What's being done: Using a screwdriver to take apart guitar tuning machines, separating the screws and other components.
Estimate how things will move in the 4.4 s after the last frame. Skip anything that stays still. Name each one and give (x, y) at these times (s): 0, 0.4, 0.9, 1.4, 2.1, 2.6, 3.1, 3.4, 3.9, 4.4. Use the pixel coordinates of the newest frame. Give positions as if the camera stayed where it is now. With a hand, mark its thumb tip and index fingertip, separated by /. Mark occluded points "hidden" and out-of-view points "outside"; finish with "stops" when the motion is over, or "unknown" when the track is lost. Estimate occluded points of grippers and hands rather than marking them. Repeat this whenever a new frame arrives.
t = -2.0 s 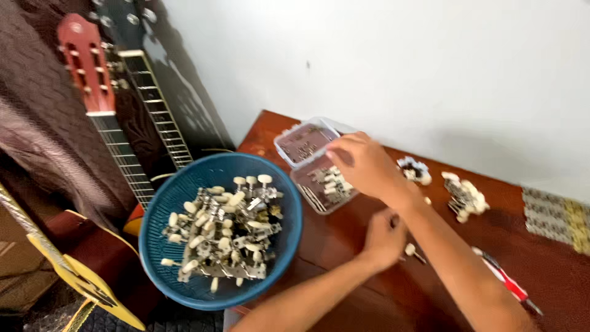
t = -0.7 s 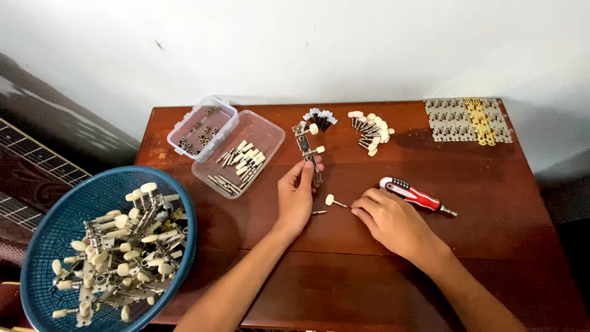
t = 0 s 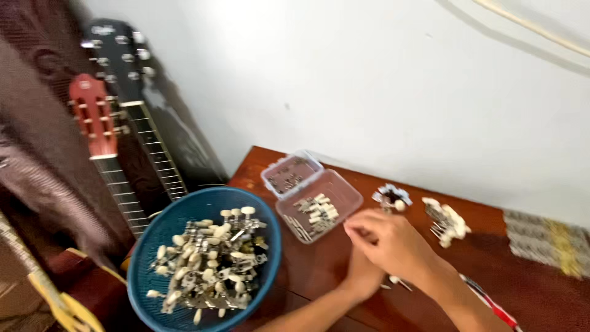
left hand: (391, 249)/(387, 257) (385, 247)/(382, 252) (386, 242)/(397, 246) (385, 231)/(396, 229) (385, 231)/(396, 232) (386, 233)/(398, 241) (379, 233)/(389, 237) (377, 238)/(387, 238) (383, 230)/(396, 237) (385, 231)/(396, 232)
right hand: (349, 235)/(344, 226) (296, 174)/(294, 182) (315, 197)/(313, 193) (408, 287)/(409, 274) (387, 290)/(390, 286) (395, 293)/(393, 290) (328, 221)/(331, 221) (320, 216)/(321, 215) (403, 284)/(408, 274) (400, 282)/(397, 277)

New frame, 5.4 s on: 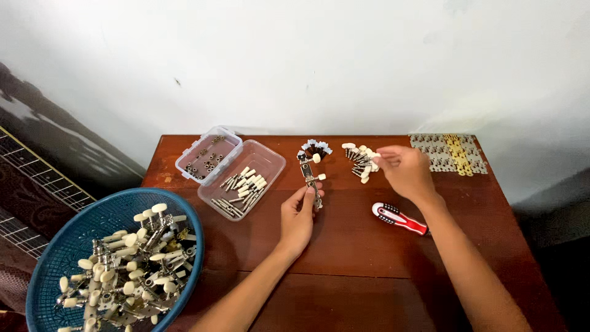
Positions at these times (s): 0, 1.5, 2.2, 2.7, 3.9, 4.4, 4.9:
metal guitar tuning machine strip with cream knobs: (309, 179) (335, 194) (338, 196) (341, 202) (342, 204) (335, 198) (338, 199)
stars-and-stripes screwdriver: (406, 220) (380, 224) (376, 225) (374, 236) (374, 234) (365, 220) (369, 226)
left hand: (312, 190)/(321, 186) (333, 206)/(346, 209) (334, 208)/(343, 219) (337, 214)/(343, 226) (337, 217)/(344, 231) (336, 208)/(349, 204) (337, 211)/(350, 208)
right hand: (377, 161)/(377, 155) (385, 233)/(400, 219) (378, 235)/(394, 221) (372, 252)/(383, 235) (373, 245)/(373, 232) (367, 235)/(364, 207) (368, 249)/(379, 226)

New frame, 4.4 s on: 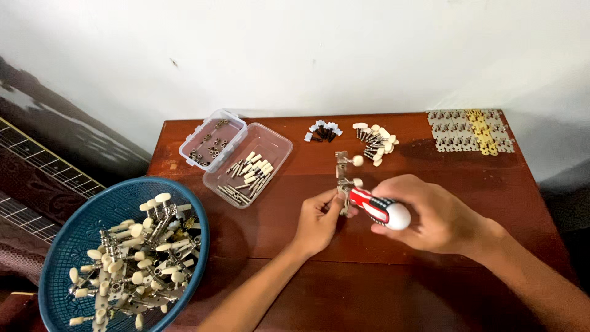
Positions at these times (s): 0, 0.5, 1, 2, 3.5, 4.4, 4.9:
metal guitar tuning machine strip with cream knobs: (343, 182) (346, 183) (354, 187) stops
stars-and-stripes screwdriver: (375, 206) (380, 211) (391, 218) (392, 230) (390, 222) (386, 241) (385, 244)
left hand: (345, 193)/(358, 188) (346, 195)/(359, 193) (351, 202)/(362, 207) (350, 207)/(359, 216) (348, 200)/(359, 206) (347, 199)/(351, 205) (345, 206)/(347, 208)
right hand: (377, 223)/(374, 194) (378, 238)/(390, 213) (398, 237)/(408, 222) (407, 257)/(407, 242) (401, 245)/(407, 229) (386, 259)/(403, 252) (383, 257)/(404, 256)

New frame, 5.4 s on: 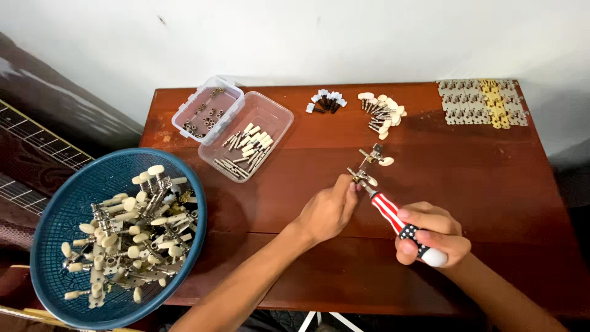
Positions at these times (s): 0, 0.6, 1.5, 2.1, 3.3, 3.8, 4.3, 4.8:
stars-and-stripes screwdriver: (402, 224) (412, 230) (406, 210) (404, 204) (408, 207) (407, 212) (396, 204) (390, 226)
left hand: (352, 190)/(354, 189) (357, 194)/(357, 197) (350, 183)/(356, 191) (351, 183)/(357, 192) (352, 184)/(357, 193) (354, 187)/(359, 193) (346, 178)/(340, 186) (351, 188)/(348, 196)
right hand: (404, 244)/(419, 236) (416, 256)/(425, 246) (403, 232)/(427, 217) (418, 225)/(434, 206) (427, 232)/(439, 216) (422, 250)/(433, 225) (397, 216)/(402, 192) (391, 213)/(379, 240)

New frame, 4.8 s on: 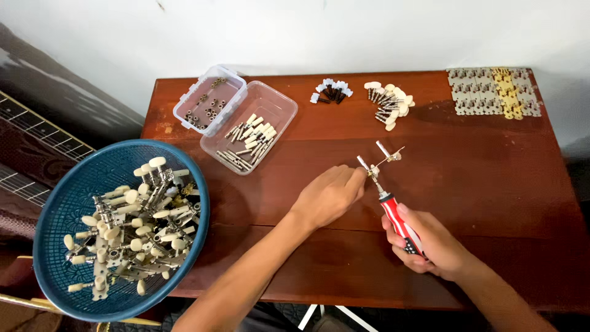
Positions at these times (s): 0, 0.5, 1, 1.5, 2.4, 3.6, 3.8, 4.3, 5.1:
metal guitar tuning machine strip with cream knobs: (374, 168) (374, 174) (377, 177) (382, 169) (387, 182) (369, 177) (369, 179) (371, 179) (376, 181)
stars-and-stripes screwdriver: (396, 218) (400, 221) (405, 215) (416, 211) (427, 176) (420, 212) (418, 213) (420, 213) (415, 219)
left hand: (356, 179)/(353, 188) (358, 192)/(352, 195) (362, 194)/(352, 197) (364, 184)/(367, 184) (370, 165)/(367, 166) (365, 177)/(370, 160) (366, 179)/(368, 162) (371, 181)/(373, 159) (374, 196)/(373, 150)
right hand: (397, 205)/(385, 232) (396, 207)/(394, 239) (398, 218)/(413, 241) (404, 216)/(410, 225) (402, 185)/(401, 176) (413, 220)/(409, 200) (410, 220)/(406, 202) (414, 218)/(410, 202) (409, 202)/(404, 230)

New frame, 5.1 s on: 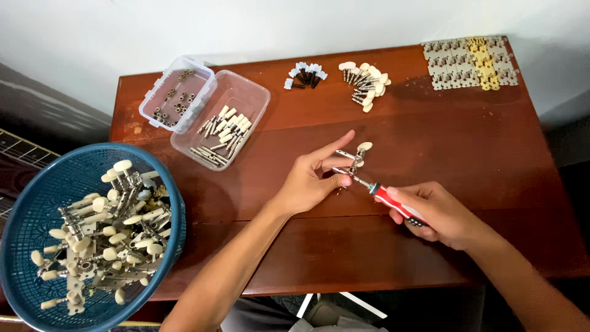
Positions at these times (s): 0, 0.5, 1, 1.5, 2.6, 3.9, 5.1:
metal guitar tuning machine strip with cream knobs: (353, 167) (350, 164) (347, 162) (354, 163) (353, 166) (338, 153) (335, 144)
stars-and-stripes screwdriver: (394, 202) (386, 193) (393, 191) (391, 193) (393, 198) (403, 185) (401, 142)
left hand: (352, 182)/(348, 134) (351, 176)/(349, 133) (350, 176)/(355, 162) (355, 178)/(360, 168) (352, 179)/(360, 168) (337, 160)/(350, 143) (334, 151)/(342, 131)
right hand: (386, 185)/(384, 214) (382, 192)/(381, 210) (392, 197)/(380, 180) (386, 191)/(387, 212) (387, 199)/(389, 188) (416, 209)/(465, 178) (442, 150)/(462, 125)

